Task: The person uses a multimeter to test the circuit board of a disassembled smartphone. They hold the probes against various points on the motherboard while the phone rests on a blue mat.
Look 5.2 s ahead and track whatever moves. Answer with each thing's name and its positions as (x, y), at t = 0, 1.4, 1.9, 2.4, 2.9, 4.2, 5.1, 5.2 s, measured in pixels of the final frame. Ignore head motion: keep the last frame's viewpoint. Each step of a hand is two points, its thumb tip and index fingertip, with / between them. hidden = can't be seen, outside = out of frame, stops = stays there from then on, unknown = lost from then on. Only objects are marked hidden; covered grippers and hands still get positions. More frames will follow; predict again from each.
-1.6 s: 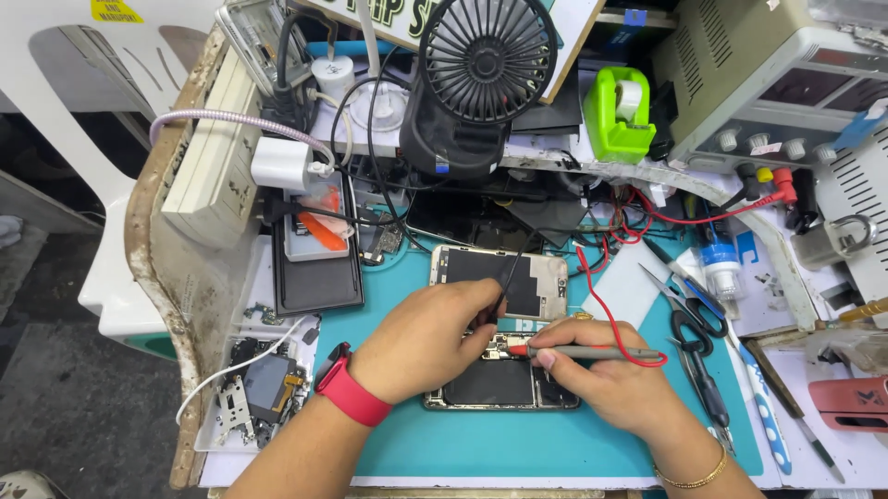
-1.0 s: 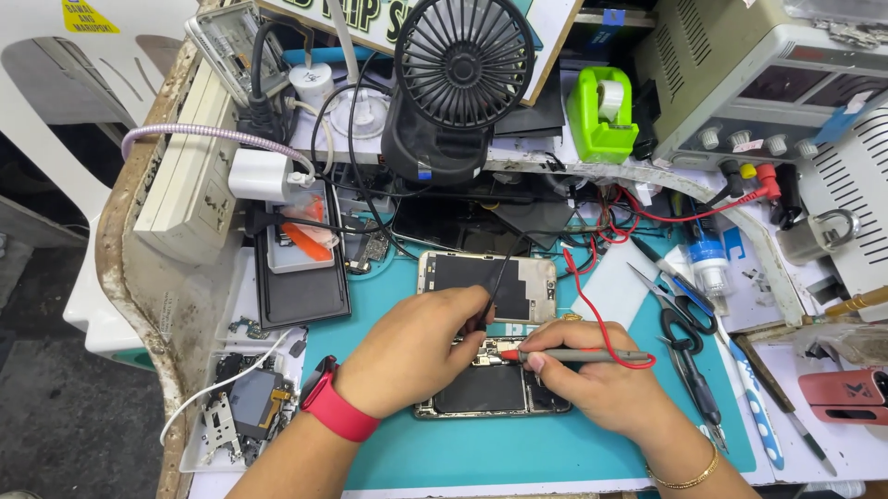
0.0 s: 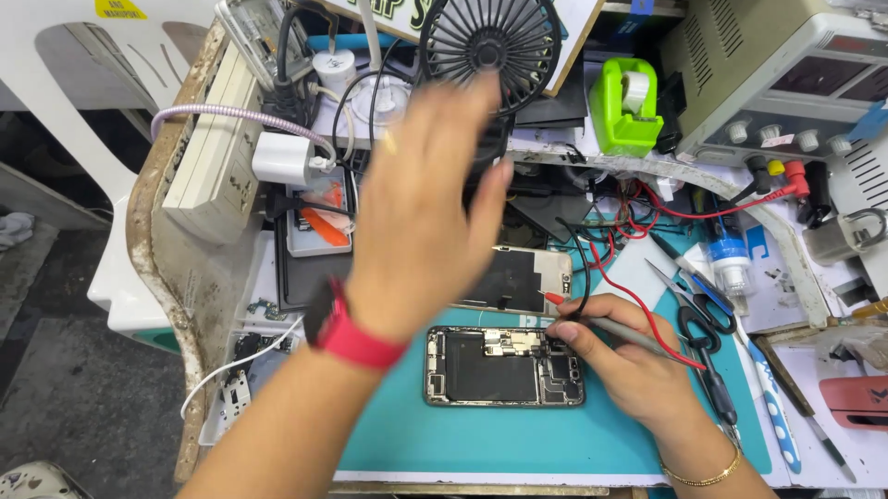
gray multimeter probe with red tip and lead: (610, 327) (613, 345) (587, 356) stops
black multimeter probe with black lead: (573, 315) (492, 280) (494, 302) (493, 313) stops
left hand: (499, 160)/(491, 83) (495, 289)/(489, 297) (496, 316)/(499, 299) (489, 328)/(510, 306) (486, 333)/(509, 308) (485, 330)/(508, 297) stops
right hand: (560, 327)/(562, 320) (584, 331)/(569, 308) (557, 360)/(559, 353) (557, 356)/(556, 351) (553, 356)/(553, 351) (552, 353)/(554, 356) stops

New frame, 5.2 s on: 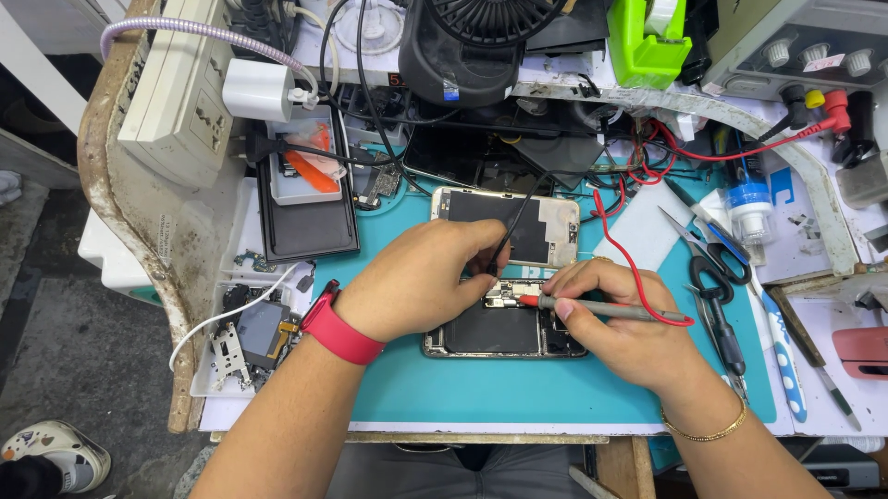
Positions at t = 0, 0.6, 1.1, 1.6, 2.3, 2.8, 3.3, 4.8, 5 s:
right hand: (562, 304)/(564, 305) (564, 303)/(566, 305) (566, 300)/(567, 302) (556, 305)/(558, 302) (560, 304)/(560, 303) (564, 301)/(566, 302) (569, 297)/(570, 299) (555, 292)/(556, 285) (556, 291)/(556, 283)

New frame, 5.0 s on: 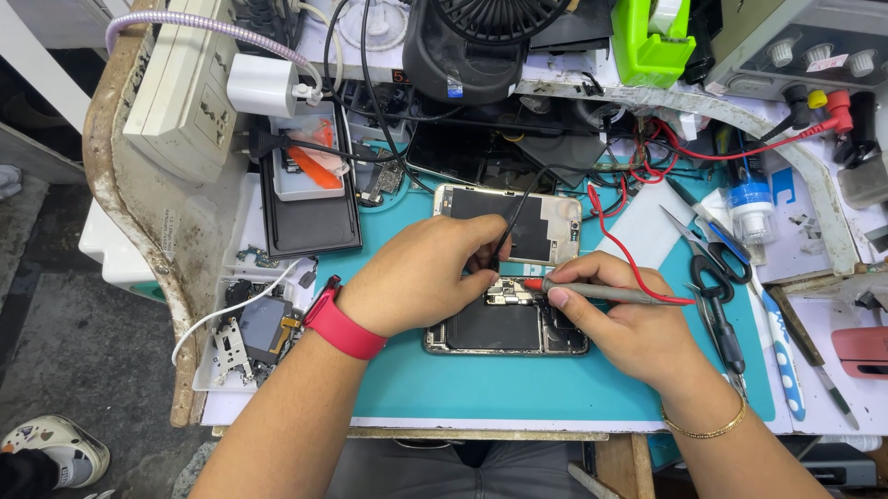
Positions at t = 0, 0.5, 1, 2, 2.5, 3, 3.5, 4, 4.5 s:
gray multimeter probe with red tip and lead: (594, 291) (594, 291) (596, 290) (603, 287) (604, 287) (606, 285) (608, 285) (611, 280) (597, 285)

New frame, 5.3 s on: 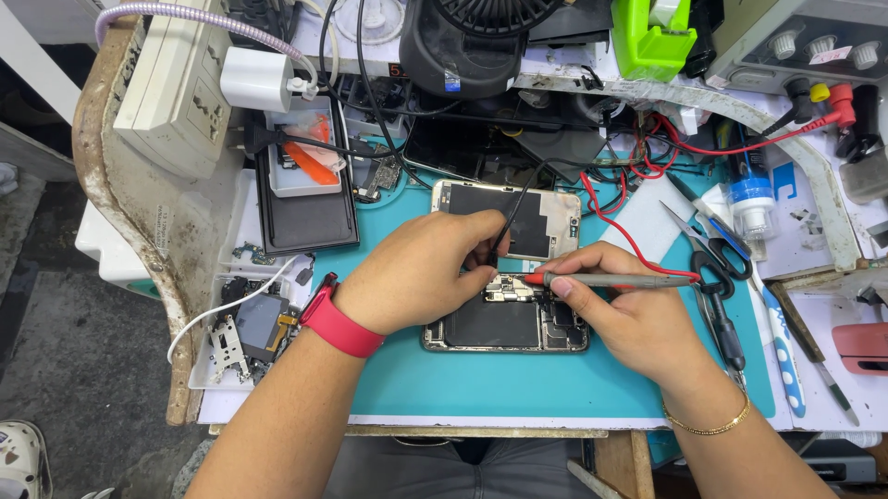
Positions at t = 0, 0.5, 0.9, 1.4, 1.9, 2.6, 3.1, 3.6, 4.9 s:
right hand: (555, 281)/(556, 275) (557, 281)/(559, 275) (557, 281)/(558, 275) (561, 277)/(563, 275) (556, 291)/(576, 286) (550, 293)/(568, 288) (556, 287)/(570, 281) (552, 290)/(564, 283) (549, 291)/(555, 287)

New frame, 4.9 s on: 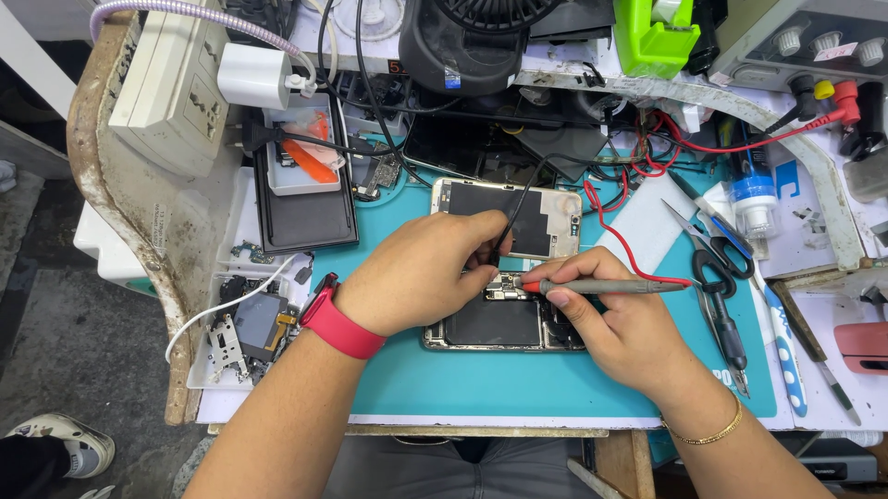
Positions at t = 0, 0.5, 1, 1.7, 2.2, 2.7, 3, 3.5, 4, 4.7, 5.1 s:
black multimeter probe with black lead: (494, 251) (494, 252) (494, 250) (494, 251) (512, 253) (503, 250) stops

